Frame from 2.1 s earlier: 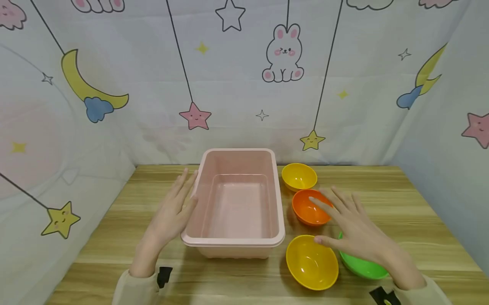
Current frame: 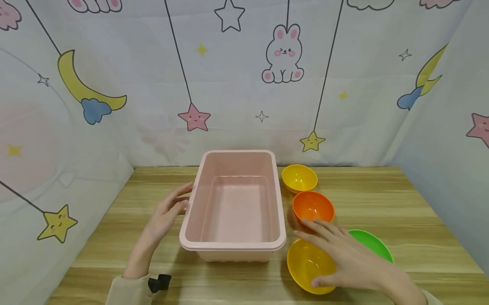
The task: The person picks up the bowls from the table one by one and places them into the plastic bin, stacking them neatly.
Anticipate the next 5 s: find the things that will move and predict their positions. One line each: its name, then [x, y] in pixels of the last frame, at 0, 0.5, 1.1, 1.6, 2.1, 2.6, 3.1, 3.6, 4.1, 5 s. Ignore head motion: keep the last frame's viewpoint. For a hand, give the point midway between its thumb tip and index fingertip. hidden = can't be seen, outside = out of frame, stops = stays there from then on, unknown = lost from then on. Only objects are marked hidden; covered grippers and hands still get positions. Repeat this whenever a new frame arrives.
yellow plastic bowl: [313, 266] [313, 266] [313, 266] [313, 266] [313, 266] [311, 266] [311, 266] [313, 264] [313, 261] [316, 254]
right hand: [298, 253] [293, 258] [292, 264] [292, 267] [290, 267] [290, 267] [289, 266] [291, 265] [292, 262] [294, 257]

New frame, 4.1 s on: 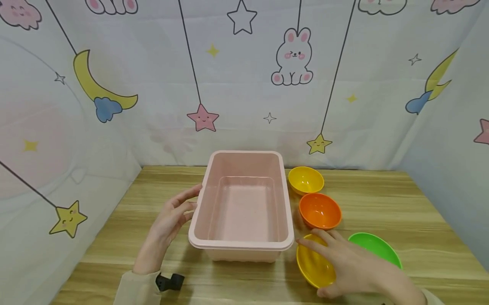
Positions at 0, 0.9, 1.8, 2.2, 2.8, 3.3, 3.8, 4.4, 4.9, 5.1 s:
yellow plastic bowl: [322, 263] [325, 255] [326, 247] [326, 236] [319, 224] [311, 212] [298, 204] [279, 189] [264, 178] [257, 174]
right hand: [300, 263] [302, 258] [306, 251] [306, 240] [298, 229] [293, 215] [282, 206] [263, 192] [249, 182] [241, 177]

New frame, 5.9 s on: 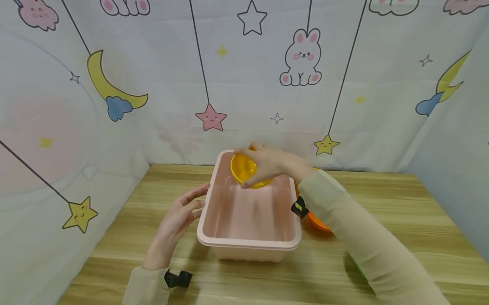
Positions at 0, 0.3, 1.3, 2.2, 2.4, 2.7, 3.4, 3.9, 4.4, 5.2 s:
yellow plastic bowl: [252, 169] [251, 170] [246, 180] [246, 187] [246, 187] [246, 188] [246, 191] stops
right hand: [234, 169] [231, 171] [229, 178] [229, 186] unknown

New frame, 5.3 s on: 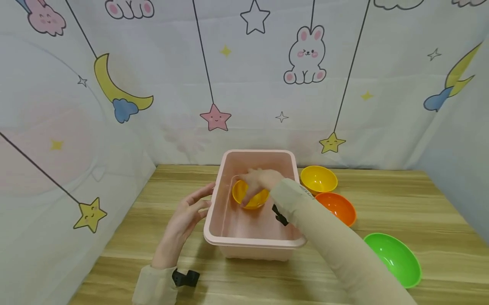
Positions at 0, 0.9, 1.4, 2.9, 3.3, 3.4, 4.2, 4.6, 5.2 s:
right hand: [234, 191] [234, 194] [236, 195] [263, 193] [269, 194] [271, 196] [288, 201] [299, 206] [313, 212]

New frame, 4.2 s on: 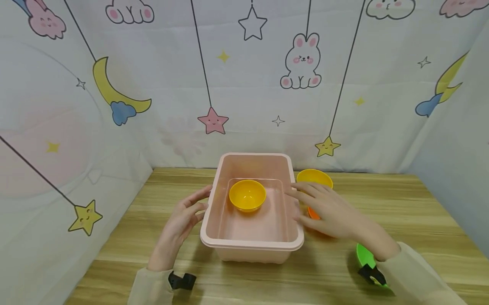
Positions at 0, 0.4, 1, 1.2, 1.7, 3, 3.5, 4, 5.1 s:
right hand: [284, 203] [295, 207] [309, 213] [312, 216] [324, 227] [348, 246] [354, 252] [353, 256] [352, 256]

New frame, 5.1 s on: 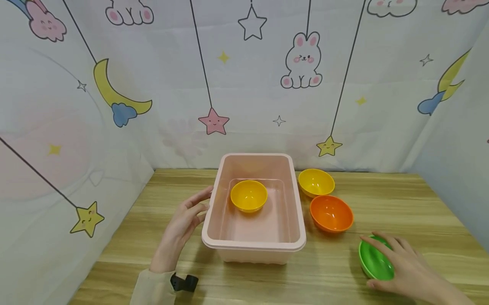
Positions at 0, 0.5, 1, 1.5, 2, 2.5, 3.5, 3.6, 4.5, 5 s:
green plastic bowl: [387, 262] [384, 260] [380, 257] [378, 250] [372, 245] [368, 238] [359, 229] [358, 228] [344, 216] [341, 212]
right hand: [354, 257] [353, 255] [348, 252] [347, 246] [343, 241] [340, 237] [331, 231] [329, 230] [318, 220] [316, 218]

